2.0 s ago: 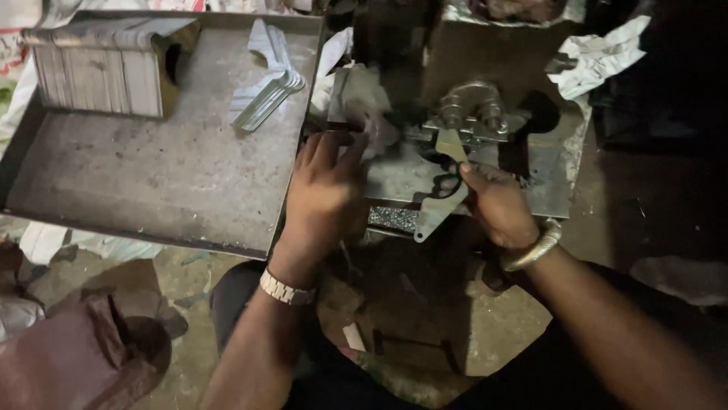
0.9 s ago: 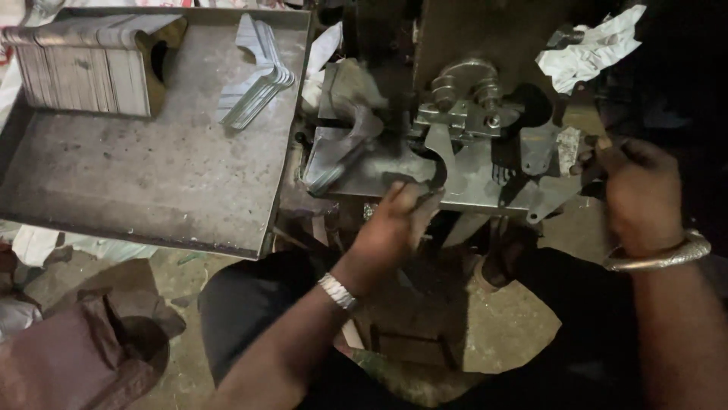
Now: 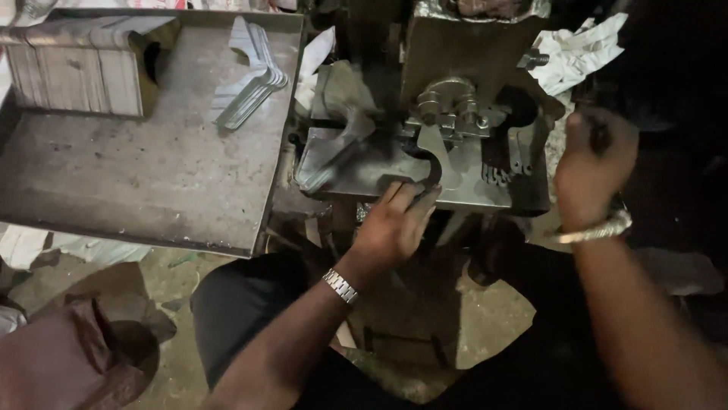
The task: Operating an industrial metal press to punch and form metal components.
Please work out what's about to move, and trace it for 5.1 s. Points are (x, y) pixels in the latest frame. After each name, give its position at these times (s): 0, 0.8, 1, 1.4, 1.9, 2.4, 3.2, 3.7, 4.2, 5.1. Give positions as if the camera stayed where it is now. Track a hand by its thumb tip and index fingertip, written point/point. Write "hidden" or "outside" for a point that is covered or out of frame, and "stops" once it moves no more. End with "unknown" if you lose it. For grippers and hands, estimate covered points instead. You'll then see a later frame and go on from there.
flat notched metal plate: (445, 169) (440, 193) (430, 189) (446, 190) (443, 178) (446, 181) (538, 138) hidden hidden hidden
flat notched metal plate: hidden hidden hidden hidden (392, 149) (419, 180) (444, 169) (450, 171) (443, 195) (440, 181)
left hand: (429, 214)/(436, 186) (327, 167)/(318, 132) (338, 162)/(335, 132) (334, 170)/(337, 130) (371, 195)/(374, 174) (390, 225)/(397, 201) (427, 216)/(433, 184) (438, 215)/(443, 190) (344, 165)/(343, 137) (324, 159)/(330, 124)
right hand: (573, 126)/(589, 115) (443, 172)/(437, 189) (434, 173)/(429, 192) (451, 177)/(438, 187) (450, 157)/(439, 172) (454, 167)/(445, 185) (556, 105)/(568, 99) (479, 195)/(476, 169) (450, 189)/(443, 196) (452, 168)/(448, 180)

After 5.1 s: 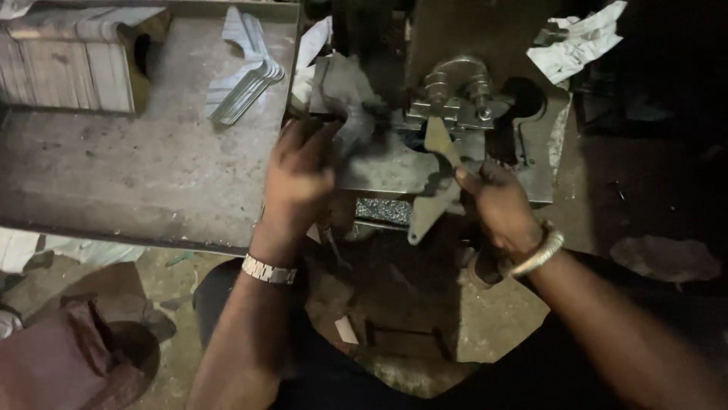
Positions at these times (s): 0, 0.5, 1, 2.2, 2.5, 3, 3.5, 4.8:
flat notched metal plate: (448, 182) (554, 124) (465, 121) hidden hidden hidden hidden hidden
flat notched metal plate: hidden hidden hidden (455, 167) (450, 160) (449, 162) (455, 186) (560, 138)
left hand: (330, 159)/(336, 122) (323, 177)/(319, 158) unknown
right hand: (462, 169)/(456, 181) (567, 108)/(565, 111) (480, 117)/(486, 105) (523, 175)/(528, 166) (477, 192)/(472, 179) (456, 206)/(447, 174) (464, 171)/(464, 188) (589, 130)/(596, 126)

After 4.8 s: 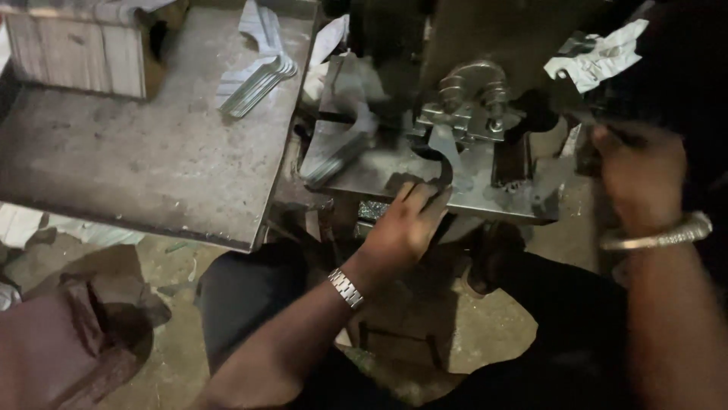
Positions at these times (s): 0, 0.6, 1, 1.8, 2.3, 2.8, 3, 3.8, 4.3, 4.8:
flat notched metal plate: (455, 169) (453, 175) (440, 220) (451, 179) (467, 217) (569, 140) hidden hidden hidden hidden
flat notched metal plate: hidden hidden hidden hidden (435, 175) (461, 172) (456, 172) (444, 220) (446, 182) (451, 205)
left hand: (439, 220)/(449, 193) (438, 222)/(446, 191) (425, 229)/(425, 187) (342, 155)/(345, 121) (408, 222)/(425, 189) (439, 224)/(450, 198) (437, 222)/(446, 191) (372, 206)/(361, 154) (339, 151)/(342, 125) (403, 221)/(414, 200)
right hand: (599, 134)/(607, 131) (510, 185)/(510, 175) (462, 232)/(457, 210) (459, 155)/(448, 174) (493, 194)/(489, 196) (603, 108)/(611, 117) (582, 101)/(610, 91) (445, 228)/(445, 224) (458, 157)/(448, 173) (470, 181)/(469, 190)

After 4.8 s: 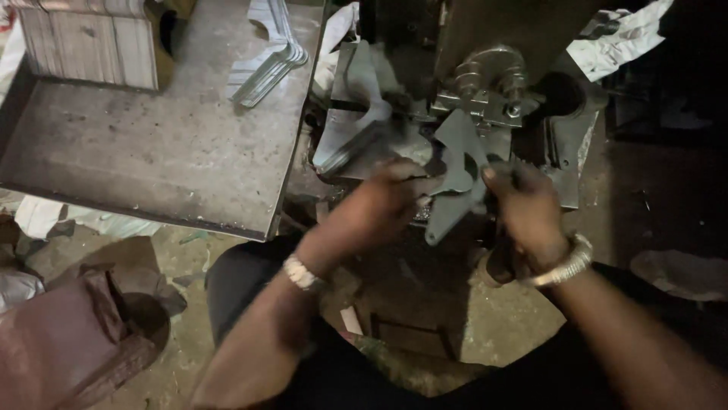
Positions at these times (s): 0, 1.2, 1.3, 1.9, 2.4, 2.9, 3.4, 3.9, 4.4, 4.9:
flat notched metal plate: (454, 165) (472, 151) (467, 164) (465, 168) (462, 169) (575, 177) hidden hidden hidden hidden
flat notched metal plate: hidden hidden hidden hidden (378, 110) (479, 168) (476, 158) (469, 161) (473, 180) (463, 168)
left hand: (421, 210)/(432, 188) (461, 212)/(469, 183) (459, 216)/(467, 188) (355, 136)/(357, 112) (372, 153)/(378, 130) (453, 211)/(463, 184) (451, 204)/(463, 174) (458, 217)/(465, 187) (348, 148)/(348, 111) (361, 142)/(368, 112)
right hand: (490, 171)/(488, 181) (485, 206)/(479, 167) (472, 211)/(466, 174) (481, 151)/(469, 167) (472, 148)/(466, 163) (603, 175)/(606, 174) (604, 92)/(627, 87) (483, 215)/(477, 174) (488, 162)/(475, 175) (476, 145)/(463, 160)

